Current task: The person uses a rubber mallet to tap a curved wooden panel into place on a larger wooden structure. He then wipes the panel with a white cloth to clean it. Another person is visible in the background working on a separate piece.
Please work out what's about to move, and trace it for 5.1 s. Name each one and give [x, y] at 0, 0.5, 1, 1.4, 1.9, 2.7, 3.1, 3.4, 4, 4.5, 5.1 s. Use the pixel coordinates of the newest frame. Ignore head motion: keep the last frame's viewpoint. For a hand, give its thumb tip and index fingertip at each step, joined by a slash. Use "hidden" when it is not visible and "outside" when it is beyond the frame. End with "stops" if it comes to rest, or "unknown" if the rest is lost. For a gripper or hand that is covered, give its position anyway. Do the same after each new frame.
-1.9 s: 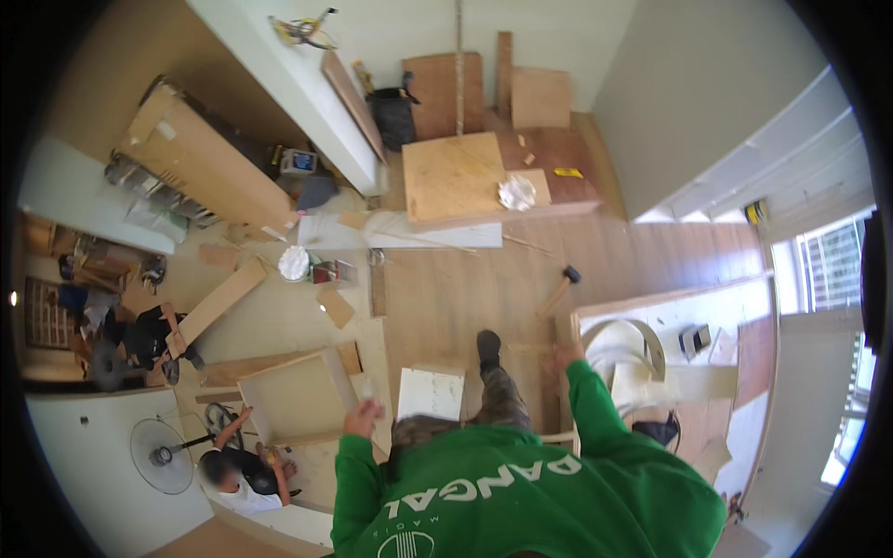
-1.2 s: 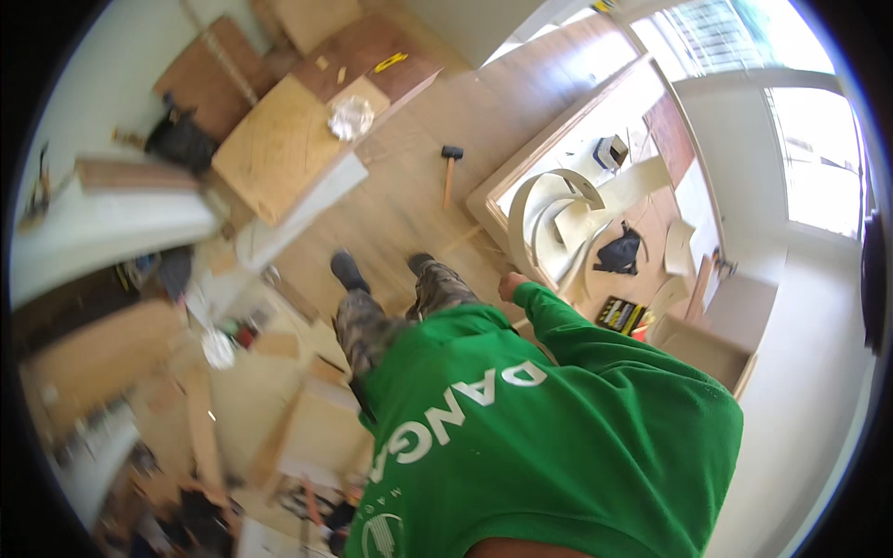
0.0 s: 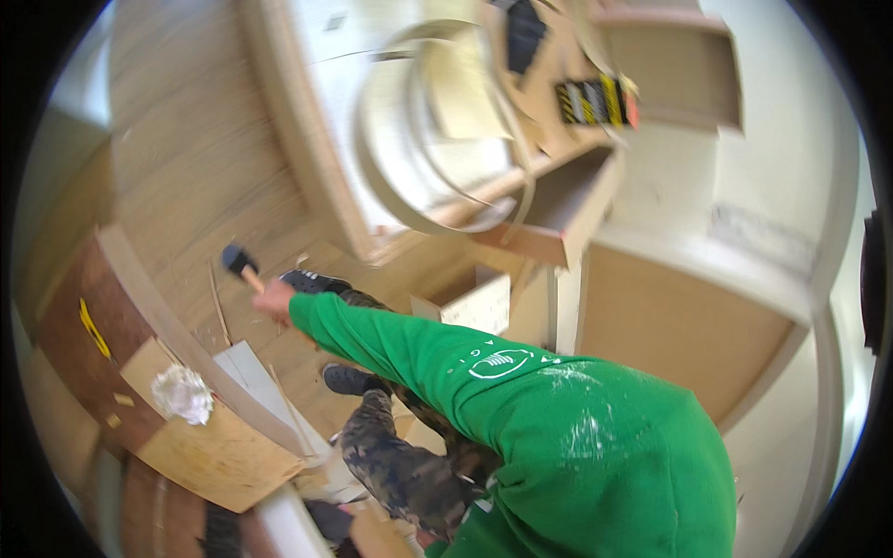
black rubber mallet with wooden handle: [250, 273] [551, 328] [598, 307] [561, 261] [550, 253] [557, 288] [551, 288] [573, 258] [594, 233] [578, 228] [607, 207]
left hand: [406, 512]/[411, 508] [248, 500]/[247, 494] [507, 259]/[490, 255] [562, 221]/[544, 213] [556, 222]/[544, 218] [555, 225]/[544, 221] [549, 224]/[540, 219] [556, 223]/[548, 220] [555, 228]/[544, 230] [544, 236]/[535, 237] [549, 239]/[536, 241]
right hand: [254, 303]/[266, 308] [533, 324]/[514, 331] [587, 304]/[581, 305] [558, 266]/[554, 272] [552, 262]/[550, 266] [557, 284]/[550, 287] [553, 289]/[548, 292] [572, 261]/[566, 267] [591, 232]/[585, 239] [576, 228]/[571, 233] [601, 207]/[594, 210]

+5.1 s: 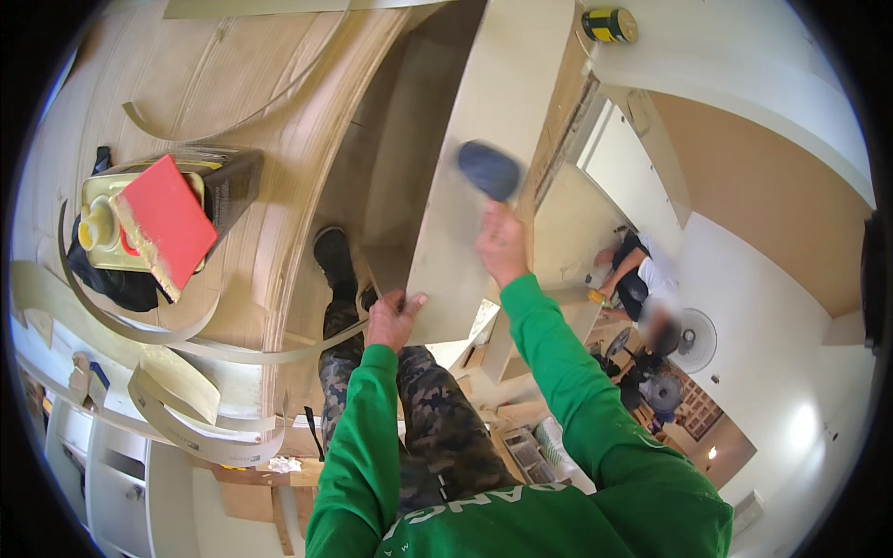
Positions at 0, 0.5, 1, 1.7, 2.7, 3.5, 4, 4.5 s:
black rubber mallet with wooden handle: [494, 194] [508, 169] [498, 286] [503, 231] [447, 352] [499, 206] [550, 113] [578, 27]
left hand: [420, 296]/[407, 303] [422, 298]/[405, 307] [410, 295]/[400, 304] [456, 175]/[442, 141] [459, 178]/[442, 143] [448, 186]/[436, 150] [443, 202]/[426, 169] [437, 208]/[417, 176]
right hand: [486, 193]/[484, 194] [506, 186]/[503, 196] [491, 291]/[493, 284] [504, 246]/[500, 252] [450, 360]/[461, 356] [502, 223]/[506, 228] [551, 116]/[550, 128] [584, 31]/[575, 52]

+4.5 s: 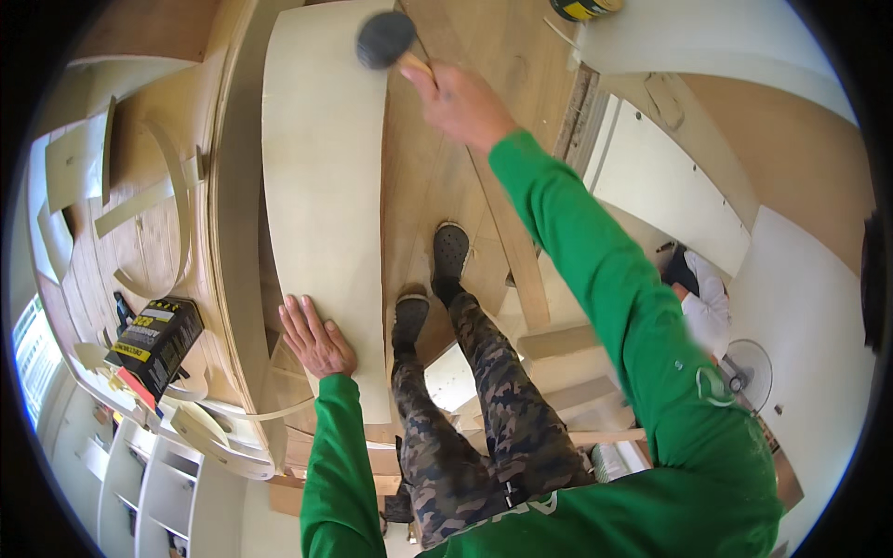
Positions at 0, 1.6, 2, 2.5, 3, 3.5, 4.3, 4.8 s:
black rubber mallet with wooden handle: [406, 59] [386, 239] [401, 56] [429, 18] [392, 9] [367, 32] [348, 45] [316, 187]
left hand: [326, 323]/[303, 297] [325, 316]/[302, 291] [326, 318]/[305, 292] [309, 97]/[301, 116] [301, 95]/[316, 114] [298, 97]/[314, 110] [292, 219]/[269, 238] [348, 405]/[359, 403]
right hand: [406, 64]/[430, 91] [392, 248]/[413, 239] [407, 67]/[436, 90] [424, 31]/[443, 45] [379, 25]/[398, 29] [371, 39]/[376, 35] [363, 42]/[367, 44] [327, 188]/[321, 187]

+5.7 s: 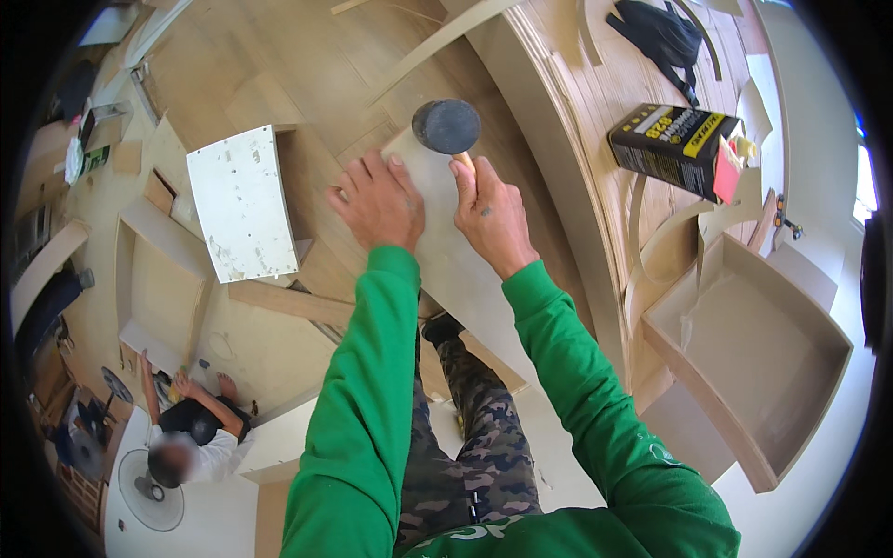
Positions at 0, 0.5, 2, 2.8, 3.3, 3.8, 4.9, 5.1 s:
black rubber mallet with wooden handle: [459, 153] [465, 154] [448, 168] [468, 162] [498, 149] [499, 149] [504, 158] [504, 167]
left hand: [394, 158]/[378, 156] [399, 163]/[380, 143] [397, 192]/[377, 160] [374, 175]/[378, 165] [387, 173]/[384, 171] [398, 164]/[392, 162] [395, 162]/[389, 162] [393, 171]/[361, 159]
right hand: [452, 168]/[470, 185] [457, 166]/[476, 178] [444, 190]/[450, 196] [471, 184]/[485, 207] [500, 168]/[504, 195] [499, 172]/[503, 199] [497, 192]/[497, 196] [509, 193]/[493, 222]

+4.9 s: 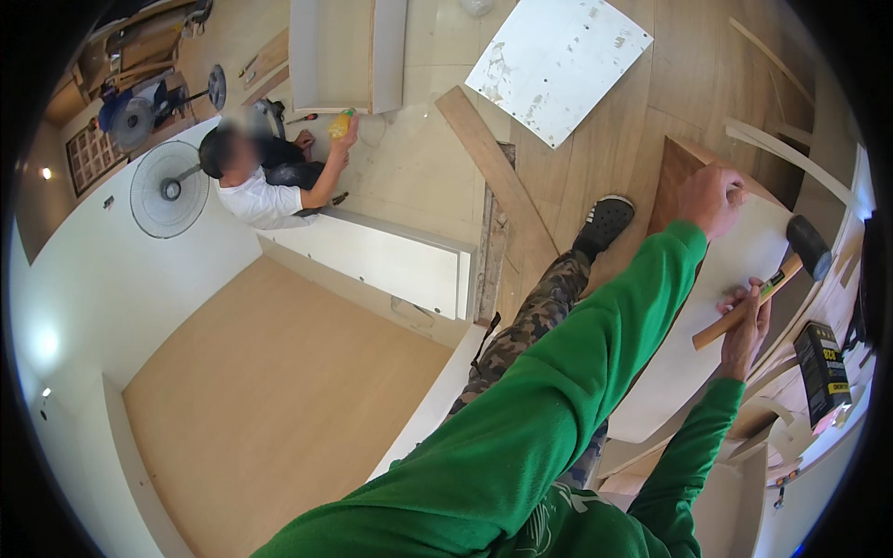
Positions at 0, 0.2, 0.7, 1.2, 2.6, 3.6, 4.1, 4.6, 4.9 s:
black rubber mallet with wooden handle: [781, 275] [780, 281] [765, 336] [715, 310] [711, 311] [749, 253] [743, 234] [754, 240] [717, 304]
left hand: [741, 197]/[734, 189] [739, 203]/[721, 163] [563, 334]/[556, 310] [541, 364]/[534, 343] [532, 353]/[530, 332] [728, 119]/[722, 137] [713, 101]/[715, 142] [724, 132]/[726, 140] [737, 156]/[738, 159]
right hand: [762, 287]/[752, 284] [766, 296]/[741, 298] [736, 358]/[715, 363] [685, 347]/[678, 360] [686, 358]/[658, 366] [715, 296]/[691, 315] [712, 289]/[689, 310] [707, 304]/[709, 294] [690, 342]/[665, 356]

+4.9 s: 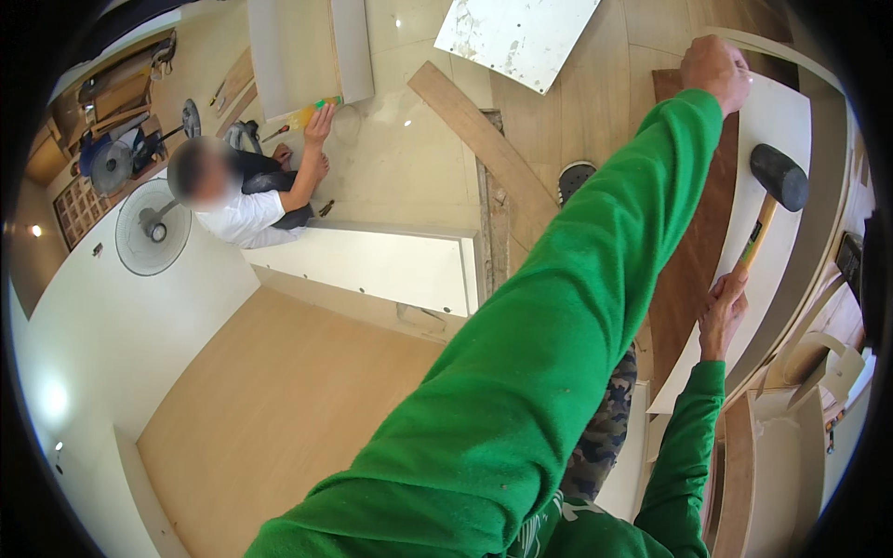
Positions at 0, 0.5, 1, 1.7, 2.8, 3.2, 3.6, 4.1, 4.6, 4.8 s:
black rubber mallet with wooden handle: [763, 218] [763, 208] [756, 195] [750, 193] [637, 253] [547, 205] [471, 117] [498, 111] [500, 171] [499, 205]
left hand: [736, 51]/[737, 58] [730, 49]/[729, 51] [735, 63]/[734, 66] [710, 70]/[699, 72] [546, 381]/[540, 360] [547, 334]/[540, 327] [539, 206]/[532, 201] [518, 101]/[509, 94] [540, 96]/[531, 101] [538, 93]/[528, 104]
right hand: [746, 269]/[721, 295] [746, 266]/[721, 293] [736, 261]/[716, 290] [738, 256]/[718, 289] [637, 324]/[626, 345] [568, 287]/[570, 313] [510, 193]/[523, 207] [536, 160]/[537, 180] [540, 211]/[540, 233] [530, 242]/[525, 265]

